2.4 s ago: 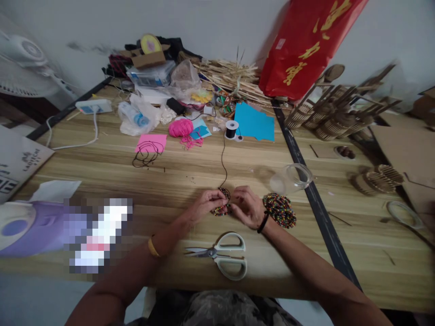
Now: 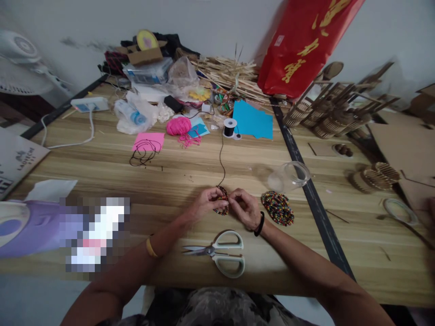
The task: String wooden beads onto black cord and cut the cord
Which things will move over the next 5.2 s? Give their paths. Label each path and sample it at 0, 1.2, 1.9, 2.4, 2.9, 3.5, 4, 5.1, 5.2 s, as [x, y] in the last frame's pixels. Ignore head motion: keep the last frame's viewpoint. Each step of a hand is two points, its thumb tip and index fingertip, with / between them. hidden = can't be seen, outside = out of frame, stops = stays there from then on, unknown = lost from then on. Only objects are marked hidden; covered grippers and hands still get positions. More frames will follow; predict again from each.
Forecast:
white-handled scissors: [217, 252] [213, 253] [240, 227] [226, 192] [225, 189] [224, 189] [214, 179] [240, 199] [240, 199]
short strand of wooden beads: [220, 207] [215, 203] [210, 195] [207, 193] [206, 192] [206, 191] [204, 189] [209, 191] [210, 190]
left hand: [229, 204]/[224, 200] [220, 195]/[219, 193] [211, 184]/[211, 186] [207, 180]/[205, 180] [208, 182]/[207, 180] [208, 181]/[206, 180] [205, 178]/[205, 176] [210, 181]/[211, 182] [211, 182]/[212, 182]
right hand: [230, 201]/[230, 203] [226, 263]/[217, 252] [250, 247]/[227, 217] [223, 204]/[220, 184] [222, 196]/[217, 182] [222, 194]/[217, 181] [211, 185]/[205, 171] [237, 208]/[230, 201] [237, 209]/[229, 200]

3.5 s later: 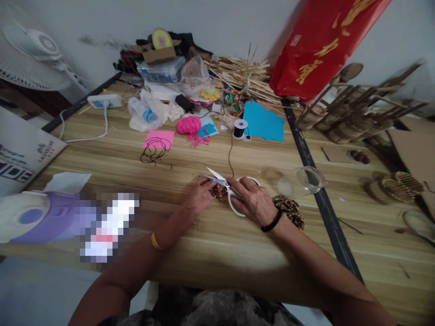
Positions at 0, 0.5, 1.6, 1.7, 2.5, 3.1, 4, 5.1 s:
white-handled scissors: [234, 190] [224, 180] [251, 202] [251, 202] [249, 202] [249, 202] stops
left hand: [218, 181]/[216, 180] [215, 178]/[215, 177] [220, 182]/[221, 182] [221, 183]/[222, 183] [221, 182]/[222, 183] [222, 184]/[221, 183] [222, 186]/[222, 185] [227, 191]/[227, 191]
right hand: [231, 195]/[227, 182] [221, 186]/[216, 171] [248, 211]/[240, 203] [247, 212]/[239, 202] [246, 212]/[239, 198] [246, 214]/[238, 200] stops

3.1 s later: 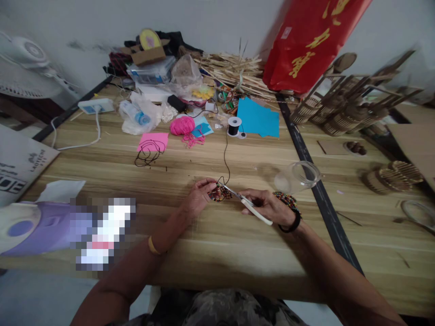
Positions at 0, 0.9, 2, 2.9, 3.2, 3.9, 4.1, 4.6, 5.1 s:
white-handled scissors: [245, 201] [243, 200] [241, 201] [239, 201] [244, 198] [228, 241] [232, 240] stops
short strand of wooden beads: [215, 194] [215, 194] [217, 197] [218, 197] [217, 195] [223, 198] [229, 208] [232, 220] [286, 211]
left hand: [217, 185]/[216, 183] [217, 186]/[217, 185] [222, 191]/[222, 190] [222, 191]/[222, 191] [218, 188]/[219, 187] [225, 194]/[226, 195] [235, 208]/[236, 209] [241, 224]/[242, 228] [240, 217]/[243, 214]
right hand: [241, 213]/[234, 199] [240, 213]/[234, 197] [238, 214]/[232, 196] [237, 213]/[230, 194] [242, 209]/[237, 193] [234, 248]/[230, 240] [234, 234]/[236, 223] [240, 225]/[235, 217] [288, 221]/[291, 223]

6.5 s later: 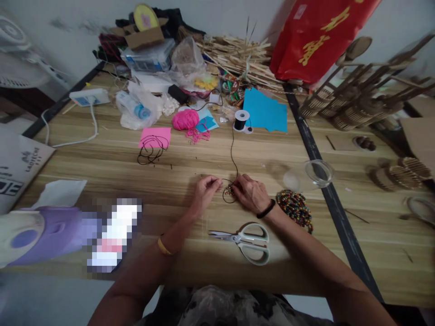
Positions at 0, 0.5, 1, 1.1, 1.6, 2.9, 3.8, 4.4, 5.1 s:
black cord: [235, 163] [235, 163] [238, 169] [241, 168] [233, 164] [227, 168] [228, 168] stops
left hand: [223, 181]/[222, 185] [224, 183]/[228, 183] [228, 187]/[236, 183] [230, 189]/[238, 183] [238, 205]/[243, 190] [241, 214]/[244, 198] [237, 217]/[244, 203] [241, 214]/[246, 204] [239, 213]/[245, 209]
right hand: [235, 186]/[236, 186] [237, 185]/[238, 189] [262, 169]/[261, 175] [274, 163]/[273, 168] [246, 177]/[243, 168] [234, 184]/[229, 183] stops

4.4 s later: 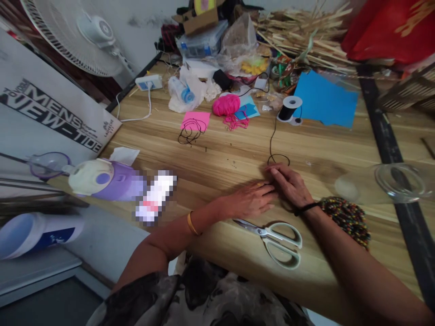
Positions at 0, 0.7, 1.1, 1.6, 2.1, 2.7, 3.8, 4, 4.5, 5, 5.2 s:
black cord: [271, 152] [270, 151] [271, 150] [275, 152] [279, 152] [281, 155] [284, 151] [291, 153] [290, 155] [293, 157] [295, 156]
left hand: [272, 208]/[281, 199] [271, 206]/[277, 204] [272, 196]/[279, 194] [264, 177]/[265, 170] [265, 178]/[263, 180] [268, 184]/[266, 183] [263, 174]/[257, 178] [266, 182]/[261, 184] [269, 186]/[264, 187] [278, 198]/[275, 199] [277, 198]/[273, 198]
right hand: [273, 172]/[265, 173] [273, 173]/[267, 172] [279, 171]/[273, 166] [299, 168]/[281, 163] [274, 194]/[263, 179] [271, 178]/[266, 163] [279, 184]/[278, 166] [266, 189]/[265, 177] [277, 193]/[276, 194] [284, 203]/[279, 202] [281, 201]/[278, 200]

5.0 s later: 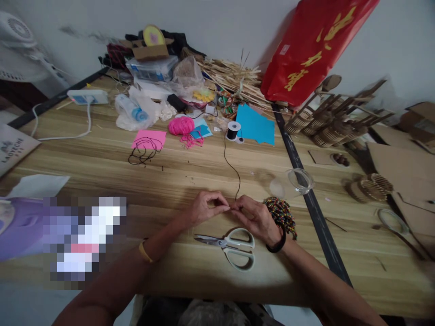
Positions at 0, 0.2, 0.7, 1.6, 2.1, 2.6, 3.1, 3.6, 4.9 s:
left hand: [229, 209]/[228, 209] [229, 208]/[227, 209] [220, 192]/[219, 195] [211, 200]/[213, 202] [222, 196]/[218, 194] [227, 197]/[224, 193] [226, 198]/[223, 195] stops
right hand: [234, 211]/[230, 212] [232, 211]/[230, 210] [227, 195]/[226, 197] [229, 196]/[227, 196] [230, 198]/[228, 200] [230, 199]/[228, 199] [230, 199]/[228, 199] [229, 199]/[227, 200] [227, 200]/[226, 201]

